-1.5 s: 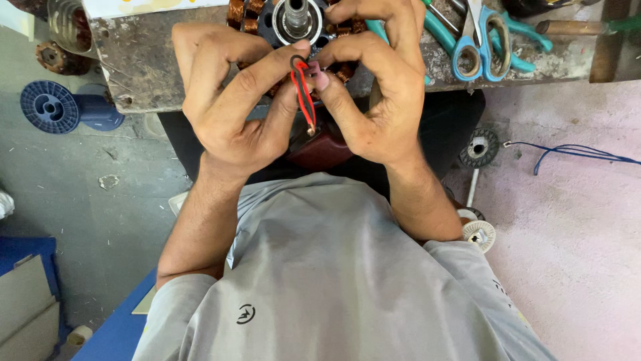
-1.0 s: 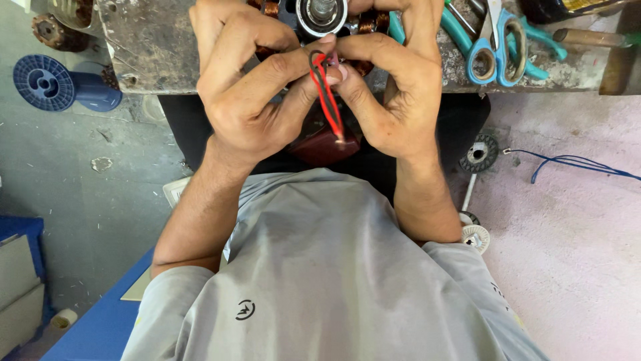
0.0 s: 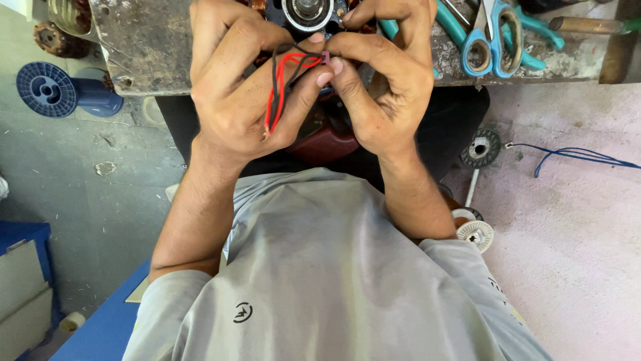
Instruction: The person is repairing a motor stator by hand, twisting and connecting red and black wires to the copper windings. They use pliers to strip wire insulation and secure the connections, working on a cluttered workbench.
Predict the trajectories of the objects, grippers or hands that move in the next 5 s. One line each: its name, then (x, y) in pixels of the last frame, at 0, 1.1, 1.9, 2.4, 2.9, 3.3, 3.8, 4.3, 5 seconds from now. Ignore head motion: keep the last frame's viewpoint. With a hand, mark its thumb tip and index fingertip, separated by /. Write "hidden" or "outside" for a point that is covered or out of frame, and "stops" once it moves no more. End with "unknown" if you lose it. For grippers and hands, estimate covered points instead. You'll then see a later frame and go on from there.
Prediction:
motor stator with copper windings: (307, 22) (307, 24) (301, 31) (291, 30) (279, 26) (270, 25) (277, 26) (278, 21) (287, 19)
red and black wires: (280, 76) (281, 67) (309, 56) (301, 47) (300, 17) (293, 15) (298, 50) (327, 86) (328, 110)
left hand: (329, 69)/(320, 41) (319, 62)/(317, 47) (329, 70)/(311, 60) (318, 77)/(300, 60) (314, 59)/(292, 42) (314, 63)/(286, 44) (311, 69)/(288, 46) (316, 71)/(292, 49) (319, 70)/(304, 38)
right hand: (323, 60)/(328, 45) (324, 60)/(336, 46) (331, 50)/(333, 41) (323, 67)/(326, 50) (312, 28)/(324, 24) (310, 32)/(323, 24) (305, 62)/(311, 35) (312, 53)/(323, 37) (342, 145)/(333, 101)

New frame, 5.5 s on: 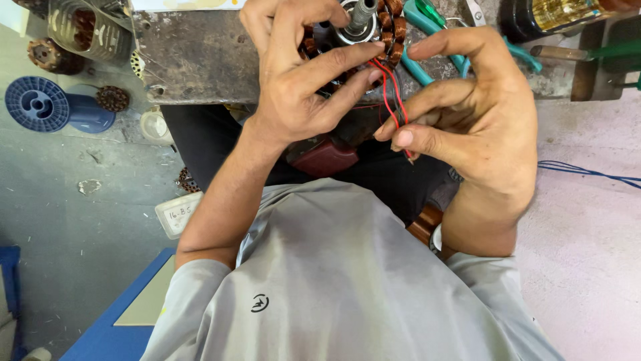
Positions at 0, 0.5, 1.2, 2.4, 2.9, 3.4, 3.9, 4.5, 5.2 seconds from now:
motor stator with copper windings: (355, 32) (355, 36) (355, 40) (357, 35) (354, 23) (356, 20) (358, 16) (355, 15) (352, 10)
red and black wires: (395, 103) (387, 109) (399, 35) (393, 50) (397, 52) (394, 42) (399, 41) (403, 26) (400, 20)
left hand: (379, 71)/(374, 46) (363, 71)/(371, 44) (351, 72)/(359, 59) (346, 70)/(360, 57) (352, 68)/(365, 49) (354, 71)/(367, 48) (358, 70)/(369, 45) (368, 64)/(371, 45) (374, 71)/(368, 50)
right hand: (400, 130)/(428, 57) (397, 154)/(401, 97) (407, 54)/outside (381, 63)/(417, 58) (390, 71)/(420, 55) (402, 56)/(438, 34) (399, 56)/(439, 57) (401, 52)/(484, 25) (392, 50)/(454, 17)

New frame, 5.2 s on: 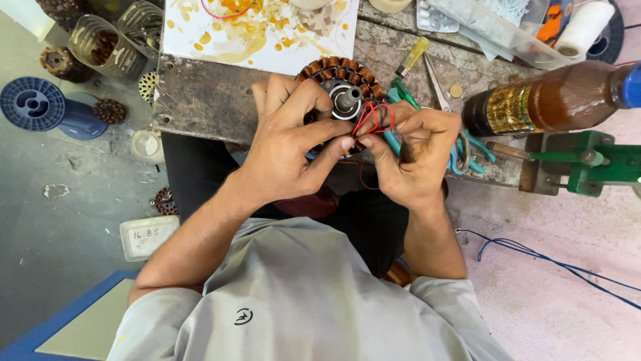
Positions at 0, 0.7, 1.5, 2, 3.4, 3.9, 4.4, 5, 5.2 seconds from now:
motor stator with copper windings: (340, 104) (339, 106) (344, 111) (343, 113) (344, 116) (348, 117) stops
right hand: (365, 134)/(408, 124) (366, 140)/(419, 127) (371, 134)/(413, 108) (367, 124)/(400, 99) (356, 126)/(398, 116) (358, 130)/(380, 132) (363, 149)/(375, 143) (358, 152)/(390, 161) (357, 155)/(390, 165)

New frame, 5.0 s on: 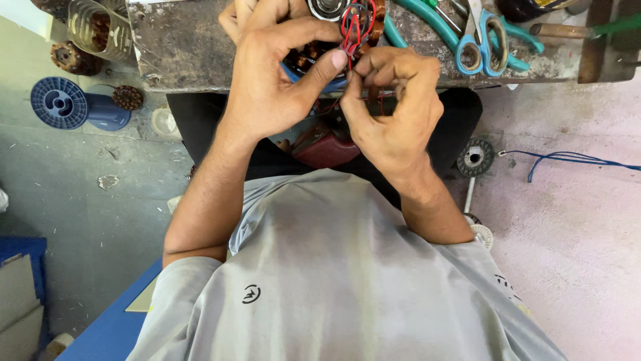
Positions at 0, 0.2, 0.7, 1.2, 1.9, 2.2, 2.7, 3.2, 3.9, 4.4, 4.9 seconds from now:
motor stator with copper windings: (329, 23) (329, 22) (333, 26) (335, 29) (339, 37) (338, 38) (336, 39) (334, 44) (335, 43) (332, 44) (328, 47)
red and black wires: (355, 28) (352, 31) (353, 41) (353, 45) (352, 53) (355, 64) (354, 64) (357, 69) (356, 69) (356, 71) (351, 74)
right hand: (349, 72)/(387, 72) (349, 76)/(388, 77) (357, 90)/(394, 81) (371, 76)/(378, 72) (363, 76)/(389, 61) (378, 82)/(406, 69) (356, 78)/(369, 71) (363, 84)/(384, 77) (365, 80)/(377, 65) (353, 95)/(374, 83) (353, 121)/(372, 107)

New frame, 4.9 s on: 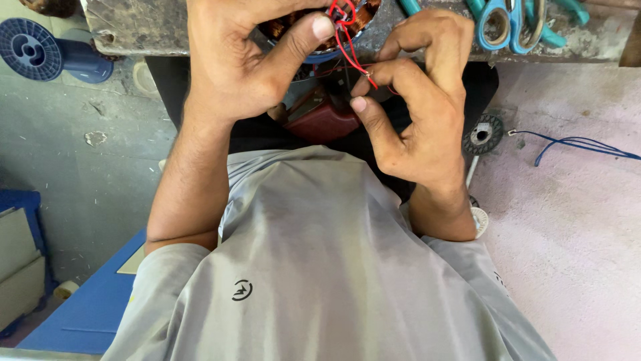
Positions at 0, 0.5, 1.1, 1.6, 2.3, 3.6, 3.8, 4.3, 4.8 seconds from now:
red and black wires: (350, 45) (348, 45) (345, 50) (343, 51) (341, 51) (372, 34) (368, 52) (357, 57) (354, 52)
left hand: (319, 22)/(324, 0) (315, 26)/(321, 3) (317, 25)/(319, 5) (314, 24)/outside (316, 24)/outside (313, 24)/(316, 16) (317, 23)/(315, 14) (314, 26)/(317, 5) (314, 22)/(309, 25)
right hand: (349, 105)/(373, 90) (342, 68)/(363, 55) (326, 95)/(364, 72) (334, 103)/(354, 92) (327, 125)/(350, 101) (395, 43)/(435, 29) (385, 64)/(445, 32) (354, 87)/(421, 26) (341, 67)/(421, 16)

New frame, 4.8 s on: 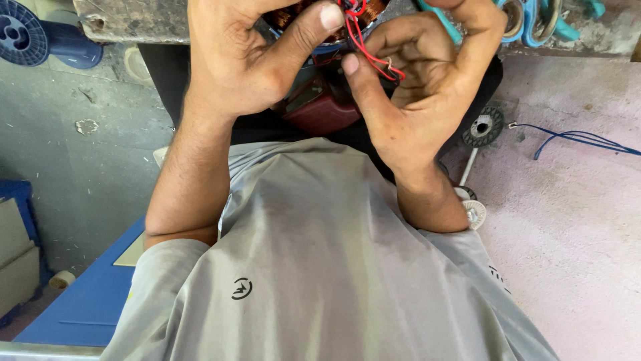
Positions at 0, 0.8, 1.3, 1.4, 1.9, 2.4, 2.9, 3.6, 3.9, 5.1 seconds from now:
motor stator with copper windings: (327, 5) (324, 17) (324, 16) (325, 11) outside outside outside outside outside outside
red and black wires: (367, 48) (382, 39) (371, 50) (370, 43) (378, 39) (390, 27) (350, 52) outside (347, 17) (346, 21)
left hand: (324, 14)/(320, 17) (327, 16)/(324, 15) (326, 14)/(320, 13) (328, 12)/(325, 12) (350, 32)/outside (342, 37)/outside (349, 28)/outside (383, 115)/(363, 44) (355, 73)/(332, 41) (347, 44)/(330, 33)
right hand: (351, 63)/(441, 12) (397, 54)/(457, 14) (378, 70)/(438, 7) (369, 63)/(406, 33) (366, 54)/(395, 41) (415, 54)/(451, 40) (364, 94)/(379, 62) (360, 35)/(383, 13) (374, 29)/(378, 14) (362, 32)/(373, 33)

